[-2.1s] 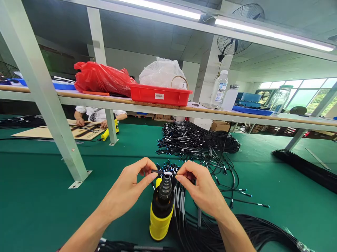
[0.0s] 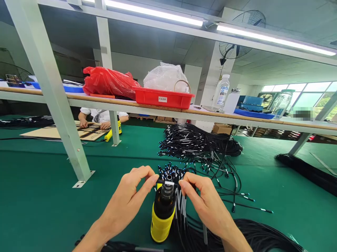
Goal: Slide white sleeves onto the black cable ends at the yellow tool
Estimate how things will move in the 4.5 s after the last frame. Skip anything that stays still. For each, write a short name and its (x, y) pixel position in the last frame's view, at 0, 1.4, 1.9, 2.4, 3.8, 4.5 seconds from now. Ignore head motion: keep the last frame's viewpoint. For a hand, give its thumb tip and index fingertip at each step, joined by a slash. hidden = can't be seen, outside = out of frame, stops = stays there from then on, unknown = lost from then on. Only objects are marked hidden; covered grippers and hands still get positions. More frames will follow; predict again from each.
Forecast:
black cable with white sleeve: hidden (104, 244) (125, 229) (163, 202) (171, 174) (169, 173)
left hand: (158, 174)/(151, 190) (98, 244)/(107, 241) unknown
right hand: (181, 179)/(188, 198) (198, 187)/(197, 181) (207, 178)/(204, 173) (182, 215)/(176, 216) (178, 175)/(185, 179) (179, 174)/(180, 181)

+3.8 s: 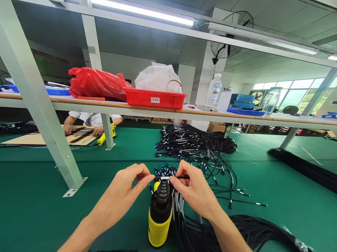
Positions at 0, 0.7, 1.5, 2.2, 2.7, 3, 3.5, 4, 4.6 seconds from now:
left hand: (156, 173)/(147, 185) (154, 175)/(149, 181) (154, 174)/(149, 187) (155, 177)/(157, 177) (155, 178)/(158, 178) (153, 172)/(149, 186) (152, 172)/(141, 193) (154, 172)/(146, 192) (155, 174)/(151, 183)
right hand: (172, 178)/(180, 181) (173, 177)/(174, 184) (175, 177)/(173, 185) (176, 179)/(174, 186) (176, 179)/(174, 184) (175, 177)/(175, 191) (173, 175)/(176, 194) (174, 178)/(174, 190) (174, 179)/(173, 187)

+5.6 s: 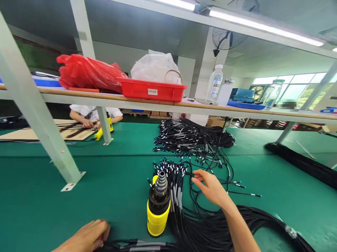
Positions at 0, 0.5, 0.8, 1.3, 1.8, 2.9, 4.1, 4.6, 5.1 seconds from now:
black cable with white sleeve: hidden hidden hidden (161, 184) (162, 177) (164, 171) stops
right hand: (193, 178)/(192, 174) (204, 166)/(200, 165) (187, 203)/(178, 183) (175, 179)/(178, 189) (170, 175)/(175, 183) (171, 170)/(175, 176) (173, 169)/(171, 180) (172, 172)/(170, 177) (173, 167)/(174, 184)

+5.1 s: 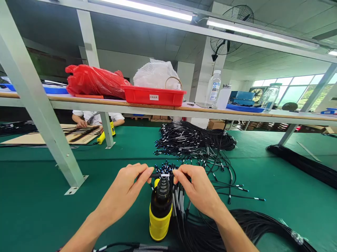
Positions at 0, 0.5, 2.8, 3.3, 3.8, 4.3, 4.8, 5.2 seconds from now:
black cable with white sleeve: hidden hidden hidden hidden (159, 195) (162, 180) (164, 175) (164, 174)
left hand: (154, 168)/(148, 185) (154, 169)/(152, 172) unknown
right hand: (175, 170)/(176, 186) (173, 173)/(173, 182) (168, 230)/(163, 212) unknown

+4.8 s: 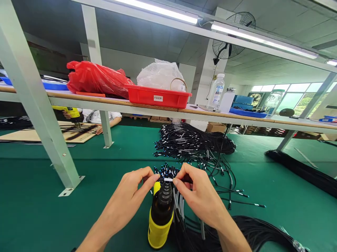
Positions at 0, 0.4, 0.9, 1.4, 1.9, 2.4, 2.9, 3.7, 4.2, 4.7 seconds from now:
left hand: (160, 173)/(149, 191) (160, 172)/(152, 187) (160, 175)/(155, 184) (157, 172)/(150, 189) (159, 172)/(150, 190) (159, 174)/(156, 183) (158, 173)/(153, 184) (156, 172)/(147, 191) (157, 174)/(151, 187) (157, 171)/(148, 192)

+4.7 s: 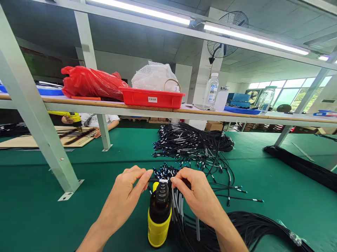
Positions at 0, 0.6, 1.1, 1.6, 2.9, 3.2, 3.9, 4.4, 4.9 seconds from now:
black cable with white sleeve: (163, 181) (184, 159) hidden hidden hidden hidden hidden hidden hidden
black cable with white sleeve: hidden hidden hidden hidden hidden (156, 196) (164, 184) (164, 179) (164, 178)
left hand: (152, 171)/(144, 192) (140, 178)/(138, 178) unknown
right hand: (173, 176)/(175, 190) (189, 167)/(188, 164) (196, 188)/(195, 184) (195, 192)/(194, 187) (188, 213)/(181, 194) (174, 199)/(173, 205) (173, 181)/(177, 186) (172, 179)/(176, 183) (173, 177)/(175, 181)

